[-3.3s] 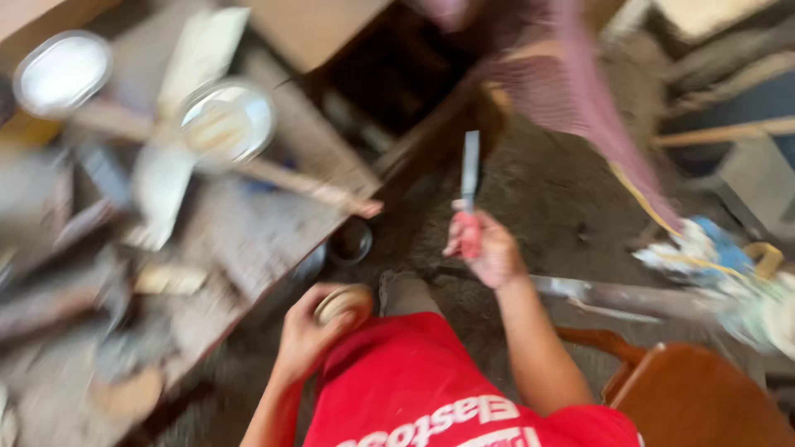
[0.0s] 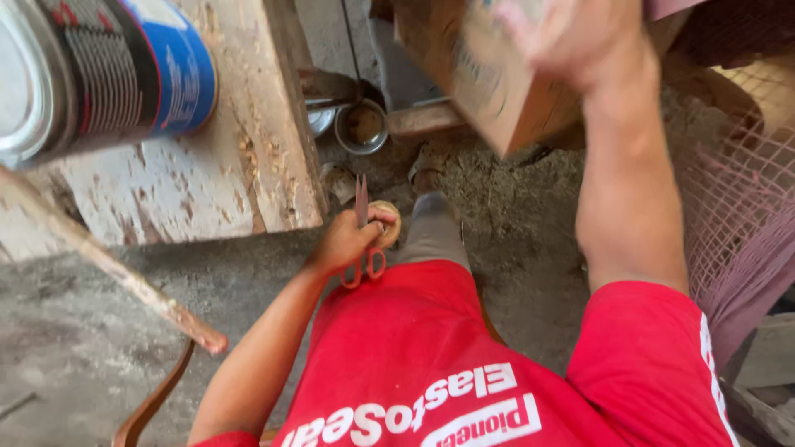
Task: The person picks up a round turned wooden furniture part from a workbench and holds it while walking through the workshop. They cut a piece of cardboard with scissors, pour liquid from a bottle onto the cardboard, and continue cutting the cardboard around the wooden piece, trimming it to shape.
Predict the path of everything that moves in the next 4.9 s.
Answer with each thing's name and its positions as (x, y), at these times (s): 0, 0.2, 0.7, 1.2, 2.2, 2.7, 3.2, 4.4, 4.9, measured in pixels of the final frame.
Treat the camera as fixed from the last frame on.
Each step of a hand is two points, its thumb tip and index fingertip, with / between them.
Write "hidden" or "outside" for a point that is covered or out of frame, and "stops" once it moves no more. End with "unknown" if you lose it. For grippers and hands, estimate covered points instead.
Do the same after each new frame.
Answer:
red-handled scissors: (363, 236) (364, 226) (390, 204) (479, 174) (445, 239) (391, 207) (428, 247) (523, 206) (484, 233)
round turned wooden piece: (383, 223) (388, 222) (415, 215) hidden hidden hidden hidden (500, 252) (452, 280)
open cardboard box with trash: (497, 68) (556, 60) (567, 123) (561, 120) (504, 166) (512, 193) (510, 199) (522, 135) (508, 150)
left hand: (377, 223)/(391, 217) (386, 219)/(393, 194) (413, 205)/(416, 189) (467, 197)/(472, 157) (432, 251)/(423, 236) (393, 231)/(386, 207) (413, 251)/(413, 241) (505, 238)/(519, 197) (500, 273)/(500, 243)
right hand: (504, 30)/outside (473, 133)/(492, 65) (516, 256)/(531, 189) (521, 261)/(522, 256) (648, 78)/(669, 53) (618, 128)/(638, 130) (627, 124)/(644, 117) (570, 283)/(578, 263) (502, 279)/(497, 261)

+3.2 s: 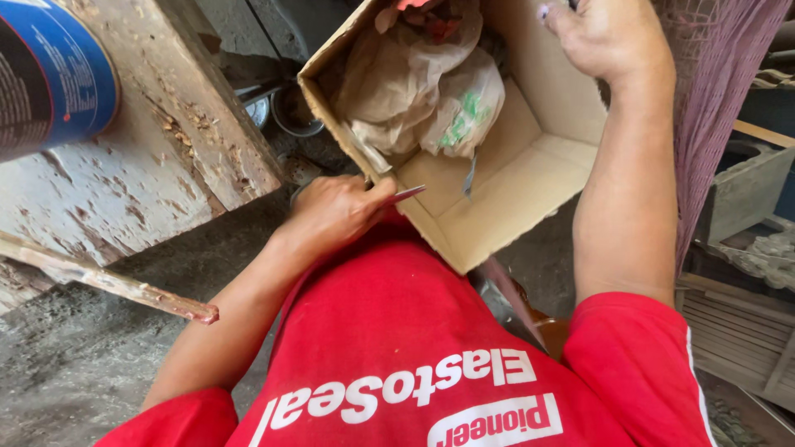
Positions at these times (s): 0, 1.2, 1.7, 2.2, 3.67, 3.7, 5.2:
red-handled scissors: (397, 197) (469, 126) (438, 165) (421, 153) (447, 126) (452, 127) outside
round turned wooden piece: hidden (474, 167) (442, 193) (421, 186) (442, 172) (447, 169) hidden
open cardboard box with trash: (460, 124) (450, 51) (440, 66) (472, 36) (536, 38) (536, 37) outside
left hand: (383, 204)/(380, 194) (464, 158)/(465, 113) (468, 189)/(460, 162) (447, 176)/(433, 160) (468, 150)/(458, 137) (468, 156)/(460, 139) (445, 112)/(438, 110)
right hand: (548, 17)/(562, 5) (535, 181)/(537, 160) (473, 198)/(463, 182) (462, 182)/(473, 173) (527, 182)/(511, 164) (529, 179)/(509, 162) (488, 113)/(491, 110)

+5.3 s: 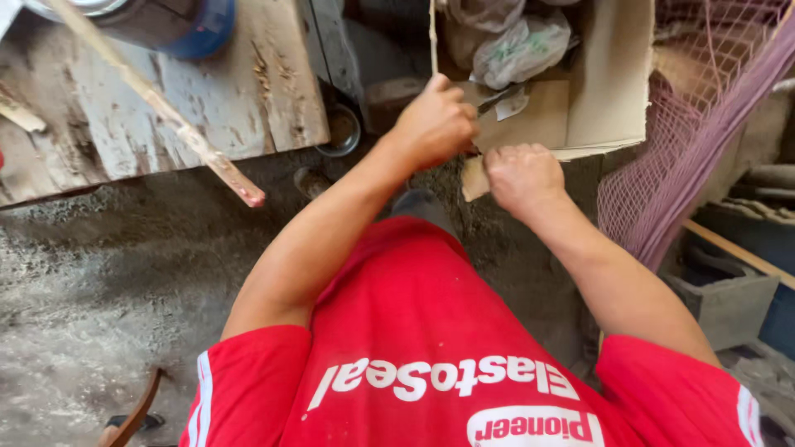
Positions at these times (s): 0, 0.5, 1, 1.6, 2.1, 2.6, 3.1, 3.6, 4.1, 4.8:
open cardboard box with trash: (540, 75) (564, 69) (575, 63) (576, 44) (567, 43) (566, 43) (568, 59) (567, 76) (576, 86) (571, 97)
left hand: (460, 144)/(455, 139) (493, 128)/(490, 110) (470, 161)/(506, 128) (496, 150)/(516, 139) (492, 146)/(507, 118) (491, 148)/(506, 131) (477, 136)/(483, 135) (457, 115)/(467, 113) (497, 142)/(512, 128) (488, 131)/(484, 135)
right hand: (497, 174)/(499, 171) (557, 171)/(547, 164) (585, 150)/(555, 127) (509, 151)/(506, 133) (514, 149)/(531, 144) (526, 151)/(533, 155) (509, 160)/(519, 157) (536, 175)/(535, 168) (522, 134)/(535, 125) (534, 204)/(542, 191)

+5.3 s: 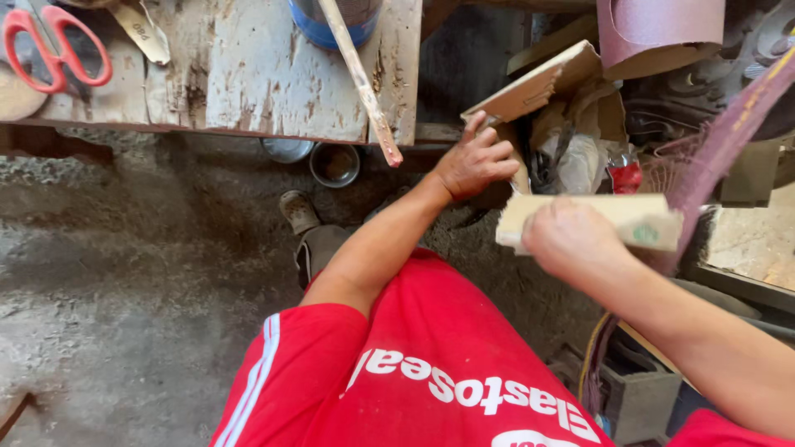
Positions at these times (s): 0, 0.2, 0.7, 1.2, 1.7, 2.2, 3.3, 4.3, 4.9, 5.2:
open cardboard box with trash: (578, 155) (572, 122) (542, 99) (549, 117) (553, 119) (539, 115) (537, 109) (515, 91) (513, 94) (518, 87)
torn printed cardboard piece: hidden hidden (493, 119) (483, 158) (492, 155) (460, 148) (426, 180) (411, 159) (400, 204) (371, 194)
left hand: (503, 165)/(505, 167) (497, 152)/(501, 148) (439, 176)/(444, 134) (528, 161)/(532, 159) (544, 169)/(533, 162) (514, 106)/(500, 115) (397, 198)/(395, 190) (449, 159)/(446, 155) (376, 144)/(370, 153) (356, 159)/(351, 165)
right hand: (541, 235)/(546, 225) (576, 205)/(570, 150) (586, 171)/(608, 112) (548, 190)/(558, 174) (540, 184)/(560, 194) (573, 208)/(586, 216) (541, 148)/(558, 122) (475, 158)/(471, 157) (470, 170)/(476, 166) (481, 194)/(469, 158)

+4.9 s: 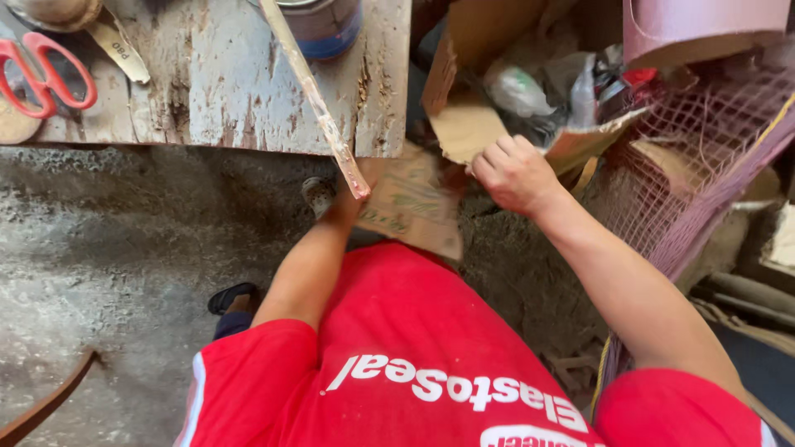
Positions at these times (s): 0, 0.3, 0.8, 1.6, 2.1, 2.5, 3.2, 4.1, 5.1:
red-handled scissors: (35, 70) (35, 70) (35, 70) (35, 70) (35, 70) (35, 70) (35, 70) outside outside
round turned wooden piece: (56, 10) (56, 10) (56, 10) (56, 10) (56, 10) (56, 10) (56, 10) (56, 10) outside
open cardboard box with trash: (528, 87) (532, 82) (526, 73) (514, 70) (499, 78) (516, 65) (525, 80) hidden hidden
torn printed cardboard piece: (410, 201) (381, 191) (363, 184) (305, 225) (310, 221) (334, 213) (177, 252) outside (92, 170)
left hand: (384, 141)/(379, 149) (365, 156)/(360, 161) (353, 154)/(350, 153) (295, 199)/(285, 199) (315, 205)/(305, 198) (343, 201)/(332, 202) (171, 267)/(139, 228) outside (95, 174)/(90, 163)
right hand: (479, 170)/(486, 166) (489, 197)/(476, 160) (557, 124)/(566, 136) (553, 124)/(550, 131) (541, 121)/(535, 133) (575, 86)/(578, 97) (542, 105)/(557, 104) (29, 52)/outside outside

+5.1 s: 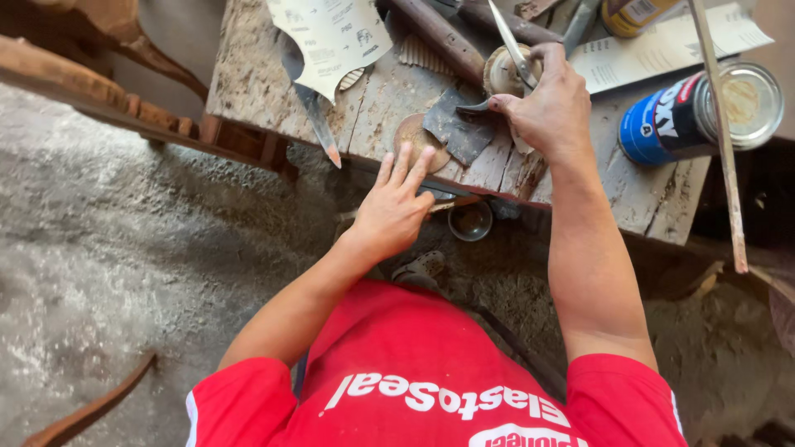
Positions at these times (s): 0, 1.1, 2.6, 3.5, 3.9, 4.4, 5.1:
red-handled scissors: (527, 75) (502, 322) outside outside outside outside outside
round turned wooden piece: (509, 72) (481, 294) outside outside outside outside outside
torn printed cardboard piece: (422, 207) (445, 265) outside hidden hidden (535, 374) outside
left hand: (424, 211)/(422, 202) (442, 257)/(469, 249) (535, 446)/outside (502, 297)/(505, 296) (482, 378)/(481, 369) (554, 388)/(546, 381) outside
right hand: (493, 103)/(536, 53) (478, 305)/(489, 291) outside outside outside outside outside

